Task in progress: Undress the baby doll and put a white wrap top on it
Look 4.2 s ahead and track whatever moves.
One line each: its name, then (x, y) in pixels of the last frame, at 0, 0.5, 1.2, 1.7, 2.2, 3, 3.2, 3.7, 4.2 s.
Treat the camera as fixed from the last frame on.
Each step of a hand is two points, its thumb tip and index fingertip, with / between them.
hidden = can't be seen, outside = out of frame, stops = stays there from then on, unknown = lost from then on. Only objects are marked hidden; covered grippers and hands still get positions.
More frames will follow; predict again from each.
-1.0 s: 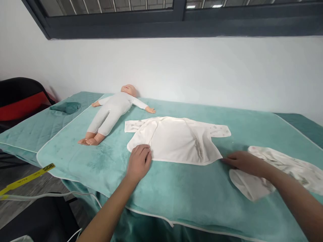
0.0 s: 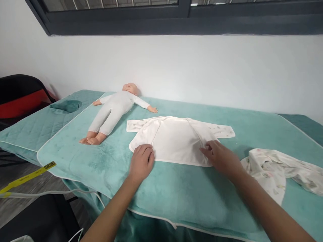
left hand: (153, 153)/(155, 154) (153, 153)/(154, 154) (152, 153)/(154, 150) (151, 153)/(152, 156) (150, 152)/(151, 156) (150, 153)/(152, 157) (151, 155)/(153, 157) (149, 151)/(153, 148) (144, 154)/(146, 149)
right hand: (203, 149)/(207, 152) (194, 132)/(193, 132) (182, 131)/(180, 124) (157, 120)/(158, 118) (157, 117)/(158, 118) (157, 119)/(156, 120) (155, 119)/(155, 118) (152, 129)/(158, 121) (152, 147)/(155, 137)

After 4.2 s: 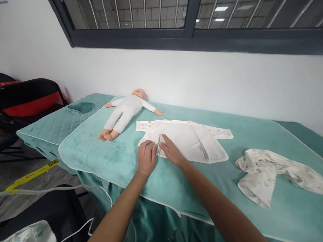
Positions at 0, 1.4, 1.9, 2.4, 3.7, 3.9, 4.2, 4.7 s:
baby doll: (130, 108) (129, 106) (131, 103) (175, 114) (191, 132) stops
white wrap top: (183, 140) (176, 142) (176, 142) (176, 142) (173, 142) (172, 143) (170, 143) (169, 144)
left hand: (154, 148)/(155, 145) (120, 106)/(127, 111) (123, 103)/(130, 108) (171, 117)/(174, 115) (159, 130)/(158, 127) (156, 129)/(158, 128) (154, 128)/(155, 125) (160, 127)/(160, 125)
right hand: (160, 144)/(162, 136) (134, 97)/(139, 96) unknown

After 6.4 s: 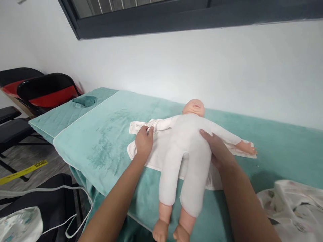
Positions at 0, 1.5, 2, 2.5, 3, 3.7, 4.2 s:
baby doll: (188, 139) (174, 143) (168, 138) (162, 135) (170, 139) (170, 143) (170, 143)
white wrap top: (160, 148) (198, 164) (193, 158) (191, 156) (198, 157) (173, 143) (170, 141)
left hand: (152, 128)/(151, 132) (202, 129)/(202, 123) (198, 126)/(203, 125) (180, 129)/(187, 128) (206, 131)/(209, 127) (152, 131)/(154, 129) (132, 127)/(135, 120)
right hand: (198, 131)/(197, 130) (183, 138)/(183, 132) (206, 137)/(205, 137) (226, 131)/(228, 138) (208, 138)/(206, 124) (198, 133)/(195, 139) (189, 137)/(191, 147)

